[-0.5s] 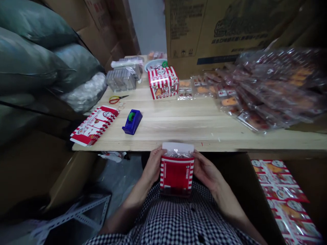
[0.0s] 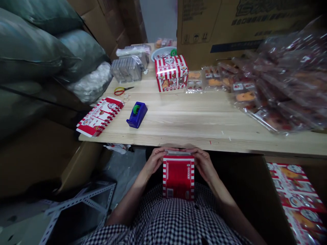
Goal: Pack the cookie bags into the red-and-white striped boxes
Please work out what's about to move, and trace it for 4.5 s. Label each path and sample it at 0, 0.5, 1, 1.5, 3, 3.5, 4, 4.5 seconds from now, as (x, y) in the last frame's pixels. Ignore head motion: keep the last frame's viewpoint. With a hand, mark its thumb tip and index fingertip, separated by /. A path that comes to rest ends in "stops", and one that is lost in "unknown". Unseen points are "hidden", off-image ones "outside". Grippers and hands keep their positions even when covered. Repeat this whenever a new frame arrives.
red-and-white striped box: (178, 176) (178, 175) (178, 172) (178, 176) (179, 176) (177, 175) (177, 154) (179, 157)
left hand: (169, 154)/(175, 150) (169, 152)/(175, 150) (173, 149)/(178, 147) (172, 153)/(177, 151) (130, 117)/(131, 121) (134, 131)/(135, 132) (175, 152)/(161, 137) (176, 154)/(166, 140)
right hand: (193, 154)/(190, 152) (188, 155)/(184, 152) (186, 150)/(183, 148) (188, 153)/(181, 151) (186, 157)/(184, 154) (182, 157)/(184, 158) (183, 161)/(178, 154) (189, 157)/(182, 151)

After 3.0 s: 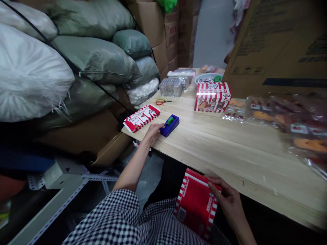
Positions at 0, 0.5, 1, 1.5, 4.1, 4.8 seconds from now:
red-and-white striped box: (197, 203) (196, 200) (203, 177) (204, 181) hidden hidden
red-and-white striped box: (142, 117) (142, 117) (142, 117) (142, 117) (156, 119) (222, 190)
left hand: (165, 126)/(164, 129) (165, 138)/(166, 140) (202, 174)/(188, 153) (200, 177)/(193, 158) (144, 122)/(145, 118) (217, 192)/(215, 180)
right hand: (211, 185)/(208, 182) (207, 183)/(208, 185) (208, 188)/(205, 178) (216, 187)/(211, 177) (227, 175)/(230, 160) (231, 181)/(230, 173)

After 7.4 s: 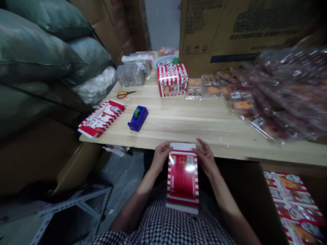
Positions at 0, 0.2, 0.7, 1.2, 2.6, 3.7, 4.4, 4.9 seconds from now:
red-and-white striped box: (183, 177) (184, 176) (185, 176) (186, 178) (185, 182) (181, 163) (188, 135) (188, 147)
left hand: (174, 148)/(174, 143) (175, 148)/(177, 145) (175, 150)/(179, 148) (181, 151)/(183, 149) (177, 159)/(182, 154) (130, 129)/(129, 133) (185, 134)/(170, 119) (185, 135)/(176, 124)
right hand: (193, 149)/(196, 141) (194, 150)/(190, 143) (196, 152)/(193, 150) (193, 153)/(189, 149) (191, 156)/(186, 153) (201, 147)/(199, 142) (194, 147)/(189, 141) (202, 144)/(201, 139)

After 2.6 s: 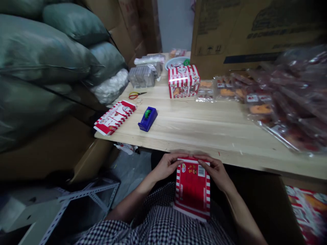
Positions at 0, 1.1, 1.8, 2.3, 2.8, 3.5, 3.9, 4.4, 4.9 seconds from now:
red-and-white striped box: (193, 187) (190, 167) (199, 140) (200, 152) (187, 148) (190, 128) (191, 122) (185, 128) (188, 132)
clear plastic cookie bag: (205, 90) (205, 90) (205, 90) (205, 90) (205, 90) (205, 90) (206, 90) (200, 106) (141, 133)
left hand: (185, 163)/(191, 158) (139, 129)/(139, 132) (195, 138)/(181, 122) (195, 139)/(186, 127) (184, 133)/(181, 125) (191, 142)/(193, 127) (188, 132)/(186, 119) (193, 108)/(191, 110) (134, 131)/(132, 128)
right hand: (200, 161)/(195, 157) (212, 153)/(210, 147) (204, 152)/(200, 145) (214, 150)/(212, 145) (210, 138)/(207, 132) (215, 106)/(215, 101) (211, 99)/(211, 101) (196, 125)/(194, 121) (186, 146)/(179, 122)

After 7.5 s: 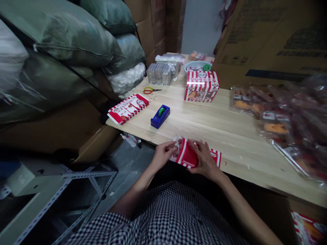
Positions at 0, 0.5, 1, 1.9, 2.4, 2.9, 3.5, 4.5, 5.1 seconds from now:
red-and-white striped box: (198, 156) (201, 140) (216, 152) (219, 153) (216, 148) (194, 185) stops
clear plastic cookie bag: (177, 146) (199, 132) (220, 146) (225, 149) (222, 143) (200, 163) hidden hidden hidden
left hand: (176, 148)/(176, 142) (192, 142)/(187, 127) (205, 143)/(207, 135) (204, 146)/(208, 134) (204, 141)/(210, 135) (189, 163)/(193, 156) (186, 160)/(190, 156) (192, 160)/(196, 160) (189, 162)/(194, 162)
right hand: (190, 167)/(190, 141) (189, 152)/(220, 134) (231, 148)/(231, 148) (235, 153)/(233, 147) (235, 147)/(225, 140) unknown

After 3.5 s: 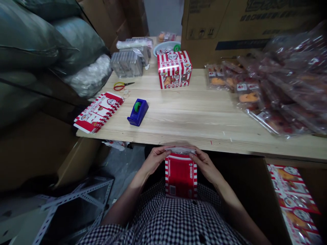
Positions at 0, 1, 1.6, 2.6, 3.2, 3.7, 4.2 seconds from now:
red-and-white striped box: (181, 175) (181, 174) (181, 177) (184, 173) (184, 176) (185, 172) (182, 149)
left hand: (171, 152)/(175, 147) (177, 151)/(181, 149) (174, 154)/(180, 151) (140, 124)/(137, 118) (134, 113)/(131, 117) (131, 126)/(130, 130) (180, 150)/(176, 137)
right hand: (193, 153)/(186, 148) (188, 151)/(185, 150) (190, 157)/(183, 150) (189, 153)/(185, 150) (191, 158)/(186, 153) (193, 154)/(190, 149) (189, 159)/(184, 153)

